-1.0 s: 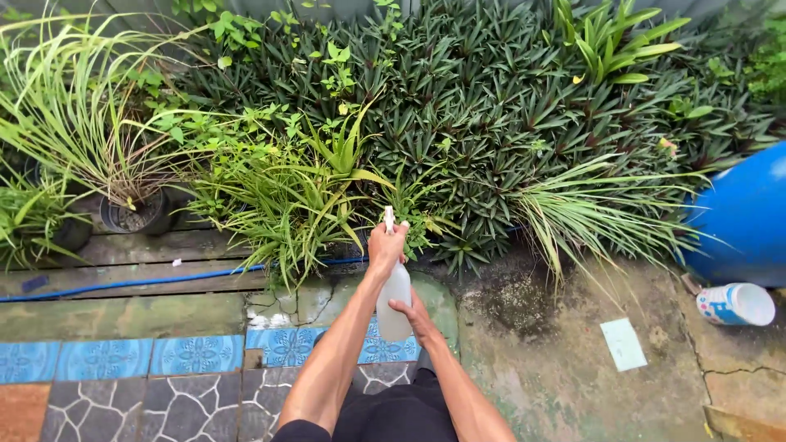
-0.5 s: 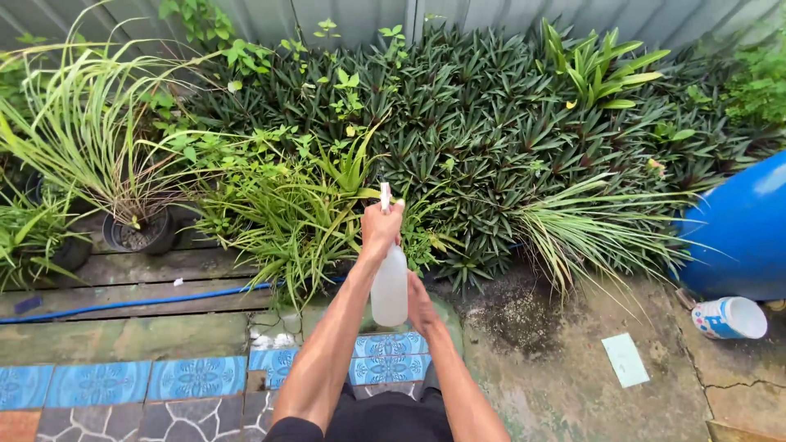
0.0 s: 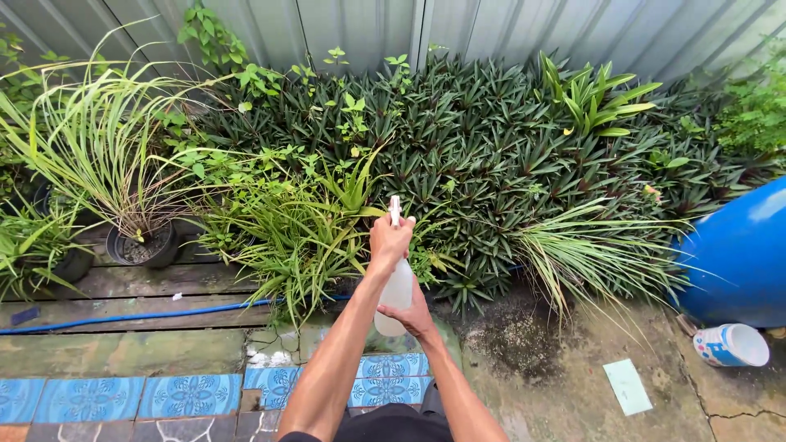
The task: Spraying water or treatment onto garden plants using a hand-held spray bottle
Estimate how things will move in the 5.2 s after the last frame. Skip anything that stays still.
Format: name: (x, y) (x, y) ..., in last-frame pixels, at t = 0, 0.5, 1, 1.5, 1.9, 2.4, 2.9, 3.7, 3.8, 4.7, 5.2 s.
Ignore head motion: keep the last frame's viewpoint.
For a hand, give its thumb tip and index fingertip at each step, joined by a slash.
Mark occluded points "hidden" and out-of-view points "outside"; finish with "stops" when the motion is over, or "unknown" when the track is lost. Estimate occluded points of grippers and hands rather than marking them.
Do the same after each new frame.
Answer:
translucent white spray bottle: (394, 280) (393, 289) (396, 287) (397, 283) (395, 286) (396, 287) (396, 290) (392, 293) stops
left hand: (411, 224)/(409, 230) (410, 228)/(405, 231) (404, 230)/(403, 233) (402, 224)/(402, 227) (399, 227)/(400, 234) (408, 228)/(406, 237) (408, 233)/(406, 244) (406, 237)/(402, 248) stops
right hand: (375, 311)/(396, 269) (376, 315)/(398, 275) (380, 315)/(400, 278) (378, 310)/(401, 272) (376, 313)/(397, 276) (378, 315)/(400, 278) (380, 319)/(403, 281) stops

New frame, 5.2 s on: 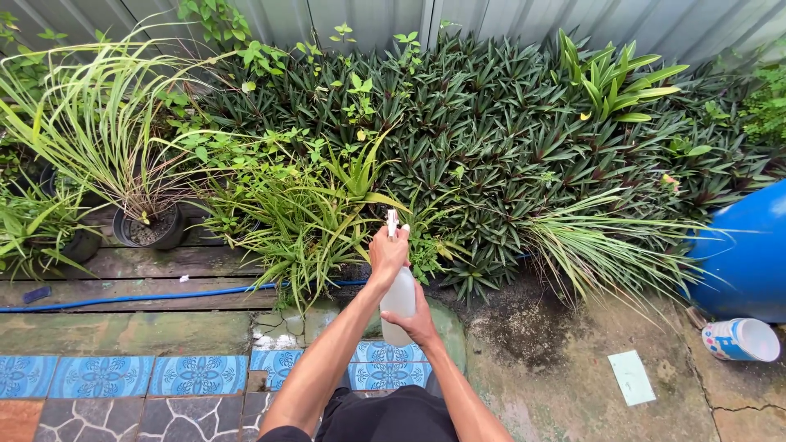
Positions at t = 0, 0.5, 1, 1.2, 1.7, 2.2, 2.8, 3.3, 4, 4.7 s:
translucent white spray bottle: (397, 289) (397, 289) (398, 289) (399, 289) (400, 291) (400, 294) (403, 303) (394, 305) (405, 308) (424, 270)
left hand: (410, 231)/(406, 242) (407, 231)/(407, 243) (413, 230)/(409, 241) (411, 230)/(410, 244) (413, 231)/(411, 246) (410, 237)/(411, 251) (411, 244)/(412, 257) (404, 248)/(404, 260) (420, 251)/(417, 261) (439, 207)/(434, 218)
right hand: (381, 317)/(406, 276) (382, 316)/(406, 275) (383, 316)/(406, 277) (383, 316)/(406, 277) (384, 318)/(408, 279) (382, 321)/(407, 282) (387, 329)/(412, 287) (380, 333)/(405, 292) (387, 334)/(414, 295) (409, 294)/(428, 260)

